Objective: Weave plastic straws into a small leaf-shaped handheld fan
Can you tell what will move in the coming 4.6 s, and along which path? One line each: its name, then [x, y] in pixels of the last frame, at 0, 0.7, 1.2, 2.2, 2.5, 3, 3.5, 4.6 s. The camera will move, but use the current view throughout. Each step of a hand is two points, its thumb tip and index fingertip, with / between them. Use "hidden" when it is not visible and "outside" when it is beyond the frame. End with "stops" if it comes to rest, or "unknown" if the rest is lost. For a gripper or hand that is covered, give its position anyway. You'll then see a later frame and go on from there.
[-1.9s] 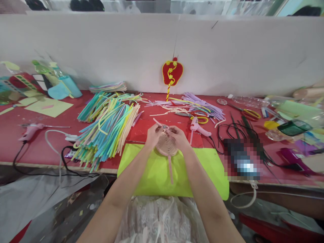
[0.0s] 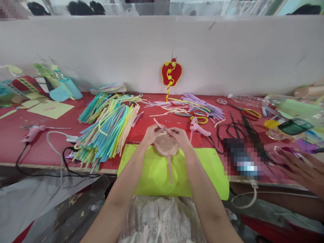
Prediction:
left hand: [165, 130]/[165, 129] [166, 131]/[165, 131] [165, 131]/[165, 131] [167, 127]/[167, 126] [168, 125]/[167, 127] [169, 124]/[167, 127] [168, 127]/[168, 128] [168, 127]/[167, 126]
right hand: [167, 131]/[166, 131] [168, 130]/[167, 131] [168, 131]/[167, 131] [170, 125]/[169, 126] stops

